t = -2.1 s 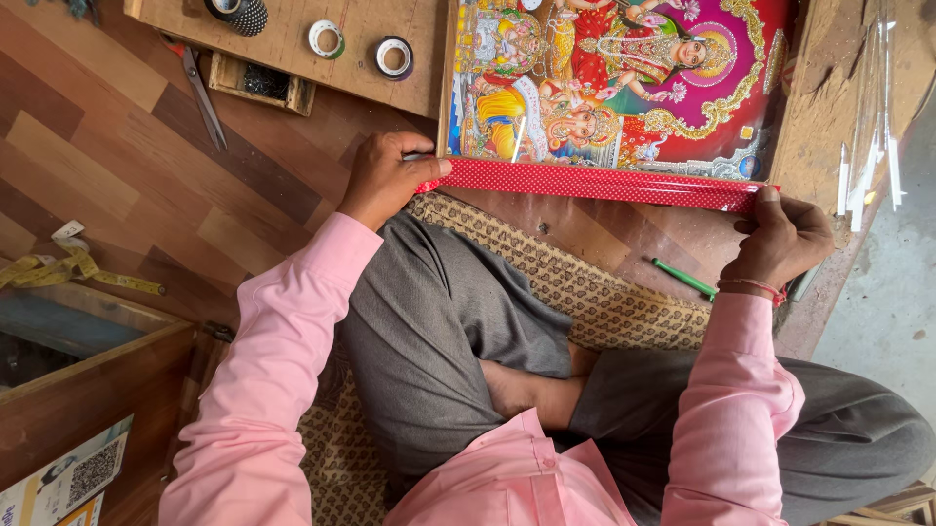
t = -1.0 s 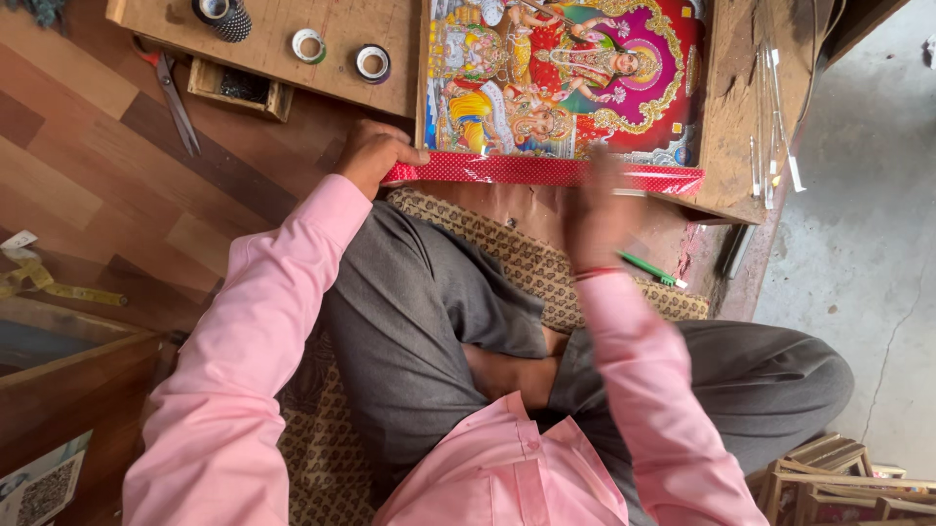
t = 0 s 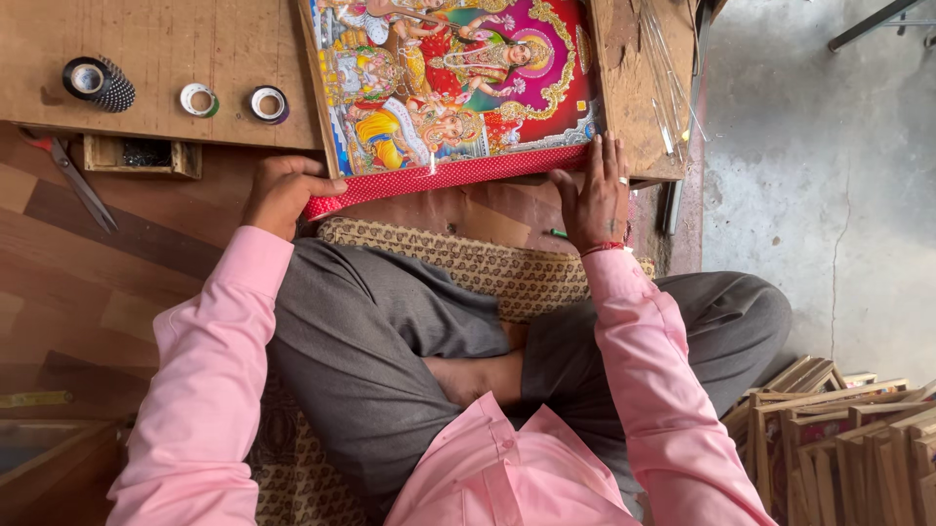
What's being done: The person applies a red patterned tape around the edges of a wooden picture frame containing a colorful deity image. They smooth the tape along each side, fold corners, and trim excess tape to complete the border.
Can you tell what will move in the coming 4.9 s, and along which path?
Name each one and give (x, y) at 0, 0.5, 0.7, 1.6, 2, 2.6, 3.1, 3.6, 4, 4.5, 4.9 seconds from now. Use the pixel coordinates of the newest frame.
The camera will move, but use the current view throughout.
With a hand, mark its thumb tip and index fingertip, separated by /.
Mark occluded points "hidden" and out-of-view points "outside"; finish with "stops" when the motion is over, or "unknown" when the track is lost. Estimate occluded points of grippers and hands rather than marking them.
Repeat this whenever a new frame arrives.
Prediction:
wooden picture frame with deity image: (456, 76) (458, 70) (457, 71) (457, 64) (446, 65) (450, 62) (444, 51) (455, 43) (488, 62) (549, 104) (557, 131)
roll of red polka-dot tape: (314, 206) (341, 182) (352, 184) (361, 177) hidden hidden hidden hidden (354, 219) (473, 302) (786, 315)
left hand: (339, 185)/(334, 172) (354, 179)/(346, 137) (362, 176)/(345, 146) (373, 174)/(344, 141) (386, 173)/(345, 128) (379, 176)/(346, 135) (380, 173)/(349, 130) (375, 170)/(342, 130) (378, 143)/(348, 129) (454, 222)/(435, 228) (454, 153)/(371, 97)
right hand: (553, 169)/(600, 137) (582, 144)/(604, 112) (581, 146)/(600, 110) (601, 146)/(601, 111) (573, 154)/(587, 112) (438, 172)/(449, 94) (425, 169)/(431, 90) (610, 137)/(635, 79) (557, 191)/(533, 177) (607, 168)/(602, 157) (711, 214)/(709, 172)

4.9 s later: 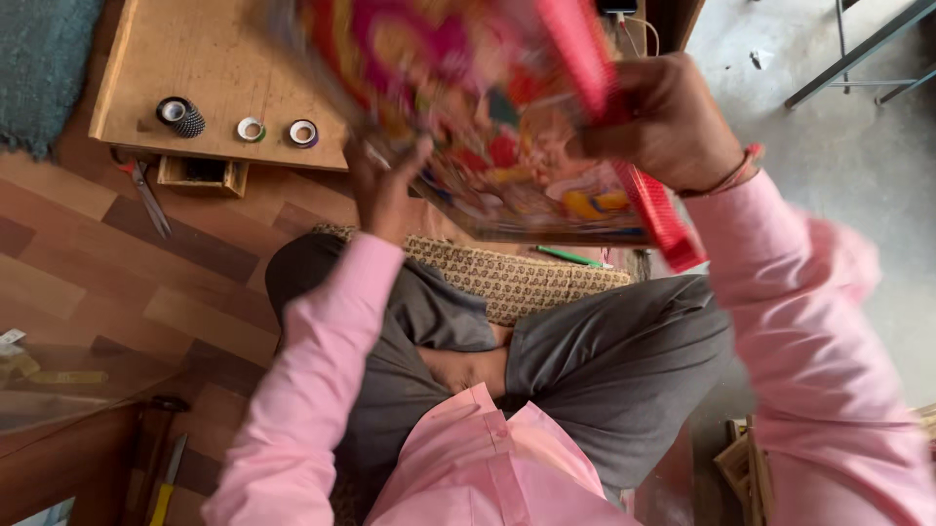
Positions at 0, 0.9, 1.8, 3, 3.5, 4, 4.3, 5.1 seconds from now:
wooden picture frame with deity image: (483, 117) (463, 179) (502, 175) (485, 171) (490, 178) (501, 189) stops
roll of red polka-dot tape: (682, 251) (687, 164) (691, 163) (673, 152) (696, 169) (699, 177) (701, 181) (694, 183)
left hand: (420, 148)/(366, 118) (485, 215)/(475, 201) (492, 130)/(479, 139) (382, 146)/(379, 128) (414, 173)/(409, 125) (559, 182)/(600, 151) (559, 179)/(604, 148) (675, 187)/(675, 168)
right hand: (581, 149)/(573, 119) (516, 186)/(500, 158) (508, 170)/(506, 148) (493, 164)/(500, 140) (506, 181)/(515, 151) (703, 176)/(724, 152) (695, 176)/(706, 163) (692, 178)/(692, 179)

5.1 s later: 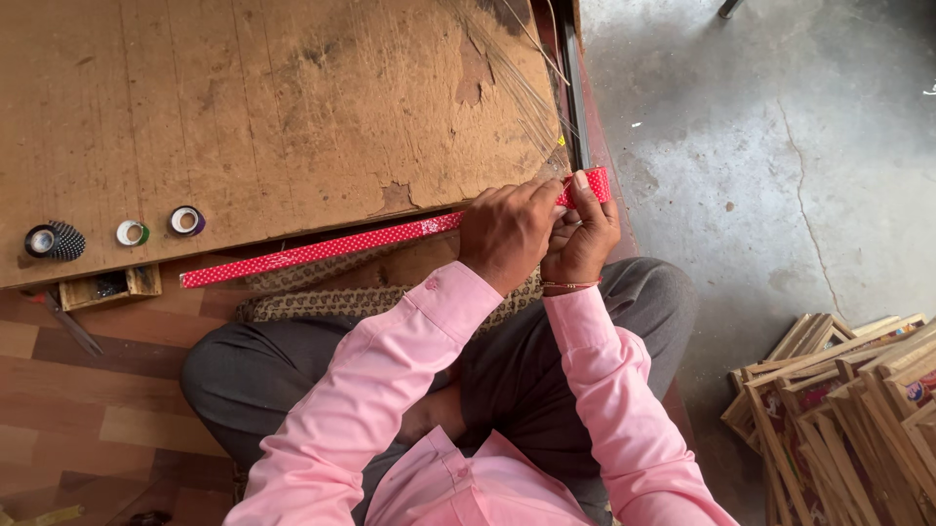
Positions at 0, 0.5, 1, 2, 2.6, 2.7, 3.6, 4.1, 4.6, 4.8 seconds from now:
wooden picture frame with deity image: (380, 263) (376, 250) (355, 259) (296, 185) (333, 171) (332, 157) (362, 152) (362, 150) (367, 159) (370, 168)
roll of red polka-dot tape: (589, 186) (574, 190) (551, 201) hidden (482, 270) (462, 261) (455, 244) (399, 273) (270, 288) (273, 284)
left hand: (557, 209)/(552, 188) (516, 210)/(502, 208) (244, 280)/(221, 263) (199, 290)/(168, 275) (280, 257)/(288, 252) (279, 240)/(286, 236) (464, 279)/(452, 254) (417, 286)/(403, 283) (303, 282)/(271, 286) (296, 281)/(274, 261)
right hand: (585, 181)/(587, 181) (566, 182)/(607, 167) (553, 181)/(599, 156) (432, 169)/(436, 144) (465, 199)/(453, 208) (466, 203)/(455, 210) (465, 200)/(457, 208) (467, 200)/(461, 208) (471, 201)/(465, 209) (489, 203)/(484, 208)

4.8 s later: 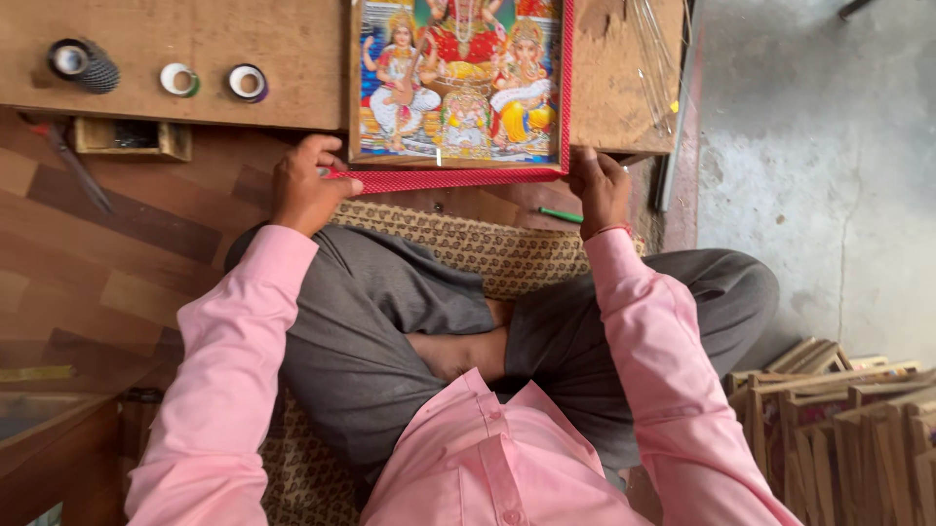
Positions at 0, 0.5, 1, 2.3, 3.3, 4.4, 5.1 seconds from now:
wooden picture frame with deity image: (461, 70) (463, 81) (475, 90) (471, 62) (500, 30) (552, 114) (496, 201)
roll of red polka-dot tape: (331, 181) (334, 172) (344, 172) (358, 186) (411, 217) (805, 268) (738, 220)
left hand: (357, 183)/(335, 154) (363, 171)/(351, 153) (369, 163)/(358, 156) (378, 169)/(376, 166) (432, 195)/(435, 187) (428, 177)/(409, 151) (508, 263)/(498, 232)
right hand: (583, 151)/(573, 154) (566, 174)/(572, 163) (568, 172)/(574, 168) (466, 198)/(470, 141) (519, 156)/(515, 139) (737, 262)/(722, 198) (600, 196)/(551, 163)

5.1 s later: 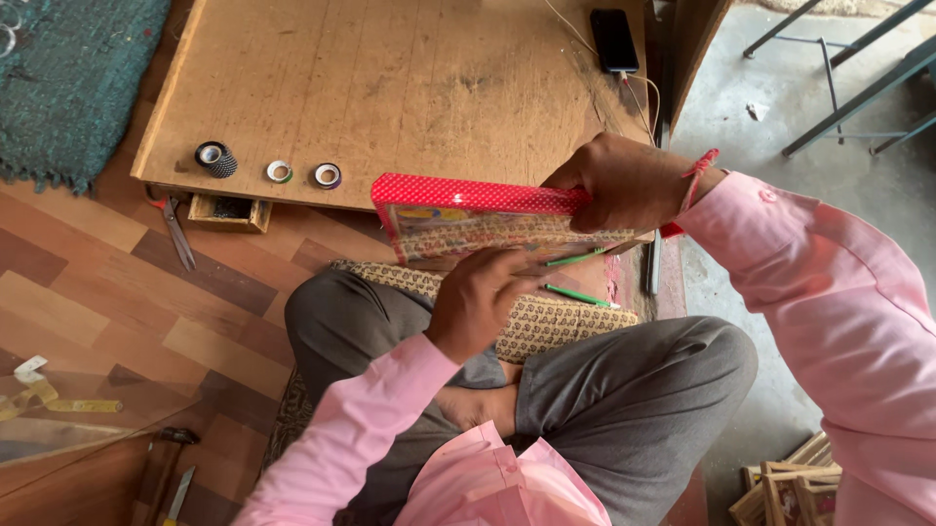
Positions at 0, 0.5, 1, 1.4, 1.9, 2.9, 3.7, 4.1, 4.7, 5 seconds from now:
wooden picture frame with deity image: (512, 222) (537, 230) (535, 226) (538, 231) (532, 229) (514, 225) (527, 230) (529, 226) (571, 223) (525, 230)
roll of red polka-dot tape: (671, 228) (676, 233) (675, 233) (674, 237) (665, 235) (686, 214) (665, 228) (650, 217) (691, 221) (690, 220)
left hand: (521, 279)/(514, 256) (557, 185)/(541, 188) (544, 171)/(529, 186) (576, 190)/(536, 200) (585, 184)/(554, 188) (398, 156)/(396, 179) (395, 175)/(397, 190) (388, 190)/(393, 195) (445, 214)/(446, 173) (564, 228)/(577, 189)
right hand: (580, 216)/(548, 199) (576, 231)/(569, 208) (642, 190)/(643, 203) (643, 184)/(643, 200) (654, 175)/(655, 170) (581, 216)/(594, 187) (449, 241)/(439, 208) (437, 221)/(426, 193) (473, 225)/(479, 169) (714, 197)/(718, 177)

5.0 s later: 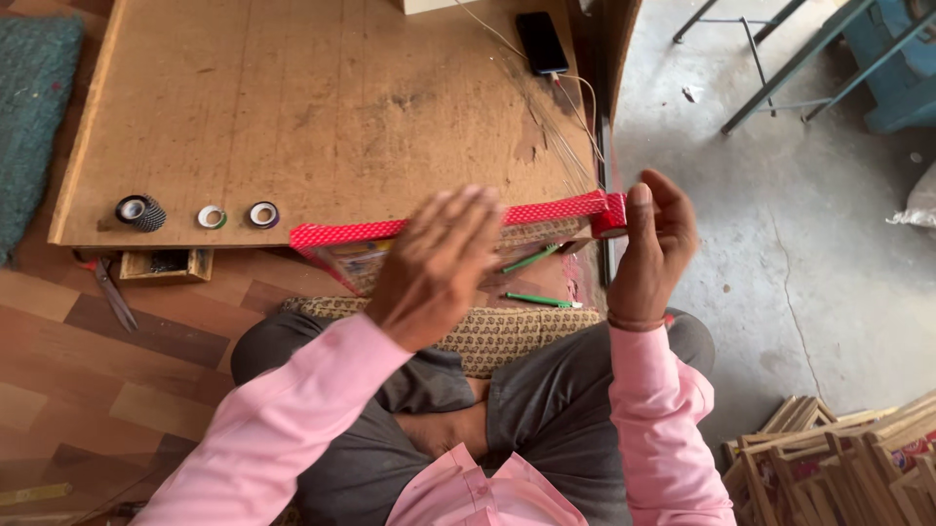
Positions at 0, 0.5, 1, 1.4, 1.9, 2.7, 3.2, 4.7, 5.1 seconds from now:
wooden picture frame with deity image: (453, 248) (442, 249) (446, 241) (468, 251) (449, 252) (420, 231) (440, 233) stops
roll of red polka-dot tape: (610, 215) (598, 210) (614, 202) (612, 206) (617, 207) (575, 194) (596, 182) (577, 183) (578, 182)
long dark metal rod: (604, 168) (604, 168) (604, 168) (604, 168) (604, 168) (600, 208) (631, 177) hidden hidden
left hand: (492, 241)/(497, 201) (602, 212)/(594, 196) (581, 212)/(569, 205) (367, 248)/(359, 223) (336, 241)/(323, 221) (306, 223)/(293, 211) (321, 224)/(308, 213) (356, 234)/(342, 214) (355, 238)/(347, 219)
right hand: (626, 190)/(628, 171) (621, 195)/(606, 183) (607, 193)/(618, 172) (603, 192)/(616, 169) (622, 194)/(613, 177) (596, 279)/(612, 266) (638, 258)/(648, 260) unknown

